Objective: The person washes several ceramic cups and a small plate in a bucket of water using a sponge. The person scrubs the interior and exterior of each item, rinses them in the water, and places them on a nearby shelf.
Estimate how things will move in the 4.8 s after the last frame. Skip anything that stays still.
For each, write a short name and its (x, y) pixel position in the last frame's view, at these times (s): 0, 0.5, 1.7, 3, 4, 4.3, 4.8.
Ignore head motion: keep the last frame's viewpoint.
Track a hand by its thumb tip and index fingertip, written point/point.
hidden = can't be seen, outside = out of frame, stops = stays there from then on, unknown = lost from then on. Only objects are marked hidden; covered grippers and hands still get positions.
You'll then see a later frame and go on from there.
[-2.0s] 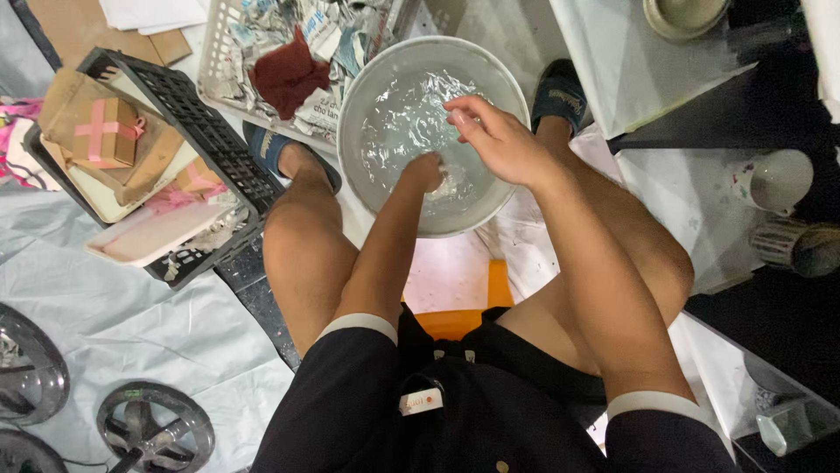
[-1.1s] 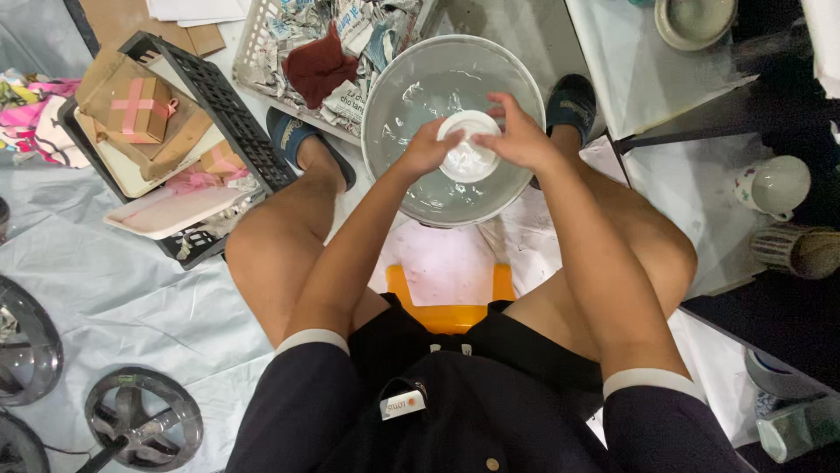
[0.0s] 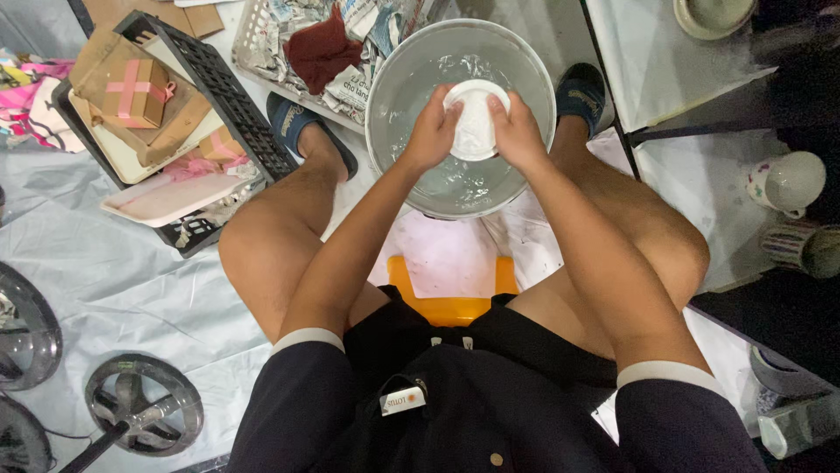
small white ceramic plate: (475, 120) (476, 126) (450, 176) (470, 121) (462, 106) (462, 109) (465, 119)
left hand: (460, 105)/(462, 92) (469, 131)/(467, 93) (433, 166)/(445, 150) (458, 109)/(453, 92) (454, 99)/(450, 75) (450, 96)/(450, 71) (460, 107)/(451, 94)
right hand: (491, 97)/(495, 99) (487, 95)/(499, 102) (480, 105)/(487, 83) (484, 110)/(480, 117) (474, 107)/(475, 95) (463, 123)/(479, 88) (475, 115)/(477, 111)

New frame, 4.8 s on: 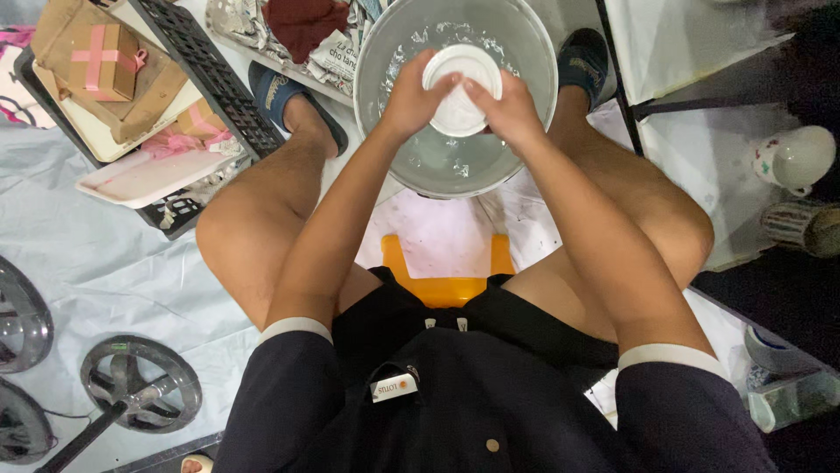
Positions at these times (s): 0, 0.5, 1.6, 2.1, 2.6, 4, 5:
small white ceramic plate: (461, 89) (447, 68) (447, 136) (456, 100) (458, 91) (458, 91) (472, 77)
left hand: (455, 76)/(446, 62) (430, 53)/(424, 41) (446, 120)/(438, 103) (451, 86)/(454, 76) (445, 65)/(444, 61) (449, 77)/(450, 59) (465, 80)/(456, 43)
right hand: (471, 85)/(474, 80) (488, 57)/(490, 43) (475, 52)/(470, 40) (481, 64)/(487, 41) (470, 95)/(474, 86) (474, 71)/(477, 61) (486, 55)/(482, 48)

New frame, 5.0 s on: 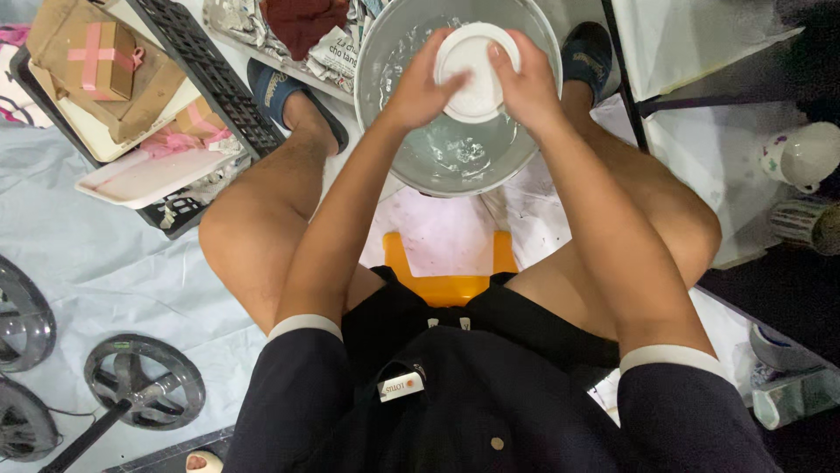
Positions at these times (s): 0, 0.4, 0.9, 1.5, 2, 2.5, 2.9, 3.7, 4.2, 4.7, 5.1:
small white ceramic plate: (476, 72) (465, 63) (438, 97) (461, 121) (456, 75) (464, 73) (468, 76) (469, 77) (471, 45) (448, 57) (442, 114)
left hand: (469, 75)/(460, 38) (448, 65)/(465, 46) (422, 100)/(429, 98) (455, 116)/(460, 106) (451, 59)/(450, 51) (454, 52)/(453, 42) (457, 61)/(452, 54) (458, 62)/(451, 41) (452, 50)/(467, 11) (425, 58)/(452, 46) (428, 108)/(441, 98)
right hand: (490, 50)/(487, 43) (472, 77)/(493, 20) (468, 74)/(485, 18) (484, 94)/(490, 44) (473, 83)/(480, 46) (482, 56)/(484, 61) (486, 61)/(492, 66) (493, 60)/(495, 50) (499, 41)/(505, 27) (492, 52)/(494, 25) (490, 54)/(489, 12)

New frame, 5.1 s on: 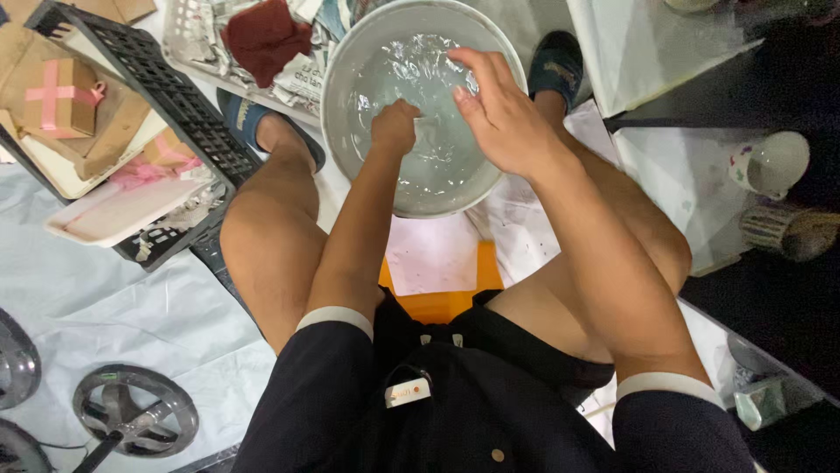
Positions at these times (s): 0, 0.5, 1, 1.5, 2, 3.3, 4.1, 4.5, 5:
small white ceramic plate: (420, 129) (438, 131) (439, 120) (427, 119) (432, 102) (467, 69) (449, 55) (656, 91) (695, 174)
left hand: (405, 124)/(418, 113) (423, 116)/(426, 108) (434, 126)/(423, 95) (415, 126)/(407, 83) (413, 145)/(396, 76) (428, 155)/(420, 135) (417, 63)/(424, 54) (472, 87)/(490, 66) (486, 91)/(493, 63)
right hand: (456, 88)/(453, 47) (461, 120)/(457, 89) (444, 110)/(450, 94) (438, 122)/(440, 96) (466, 97)/(449, 87) (479, 57)/(493, 37) (448, 79)/(469, 47) (645, 122)/(666, 82) (673, 184)/(694, 175)

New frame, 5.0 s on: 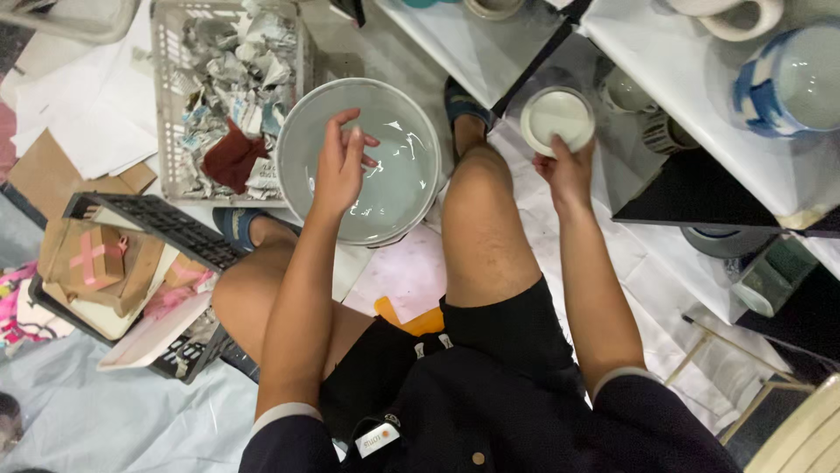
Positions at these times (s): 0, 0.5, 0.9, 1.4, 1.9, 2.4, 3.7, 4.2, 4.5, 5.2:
small white ceramic plate: (558, 121) (548, 89) (552, 70) stops
teal ceramic cup: (423, 3) (423, 3) (423, 3) (423, 3) outside outside (366, 171) (383, 171) (340, 145) (324, 141)
left hand: (357, 129)/(358, 111) (375, 147)/(373, 131) (378, 149)/(377, 133) (394, 134)/(391, 108) (381, 131)/(376, 103) (358, 120)/(356, 114) (375, 191)/(350, 165) (389, 196)/(371, 160) (359, 174)/(331, 130) (317, 170)/(303, 114)
right hand: (556, 137)/(574, 124) (548, 102)/(548, 118) (545, 123)/(562, 111) (408, 13)/outside outside outside (352, 138)/(344, 120) (356, 133)/(345, 118) (366, 139)/(330, 112) (352, 162)/(375, 139)

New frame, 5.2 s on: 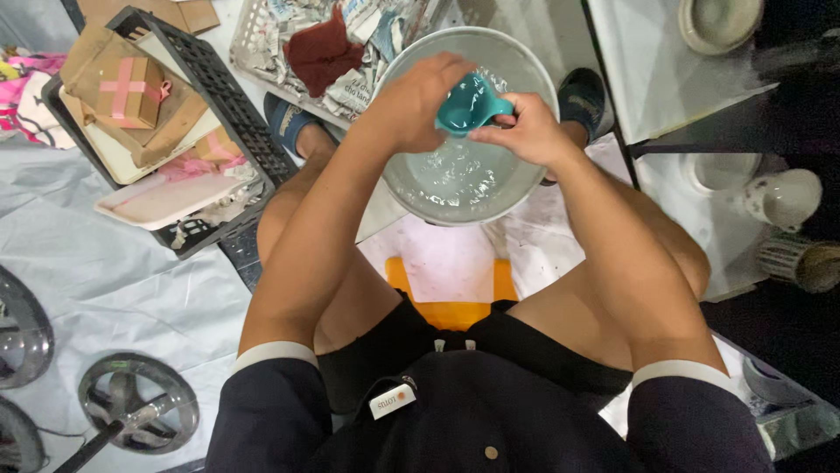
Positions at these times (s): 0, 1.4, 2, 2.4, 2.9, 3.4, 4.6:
teal ceramic cup: (466, 105) (470, 96) (483, 107) (491, 82) (472, 132) (452, 132) (450, 103)
left hand: (444, 130)/(472, 69) (486, 137)/(443, 113) (438, 115)/(426, 113) (438, 148)/(446, 141) (442, 141)/(448, 129) (456, 110)/(439, 109) (506, 121)/(455, 129)
right hand: (475, 137)/(512, 129) (477, 117)/(501, 128) (480, 151)/(479, 139) (492, 130)/(489, 127) (477, 152)/(488, 141) (472, 140)/(477, 150) (483, 133)/(496, 132)

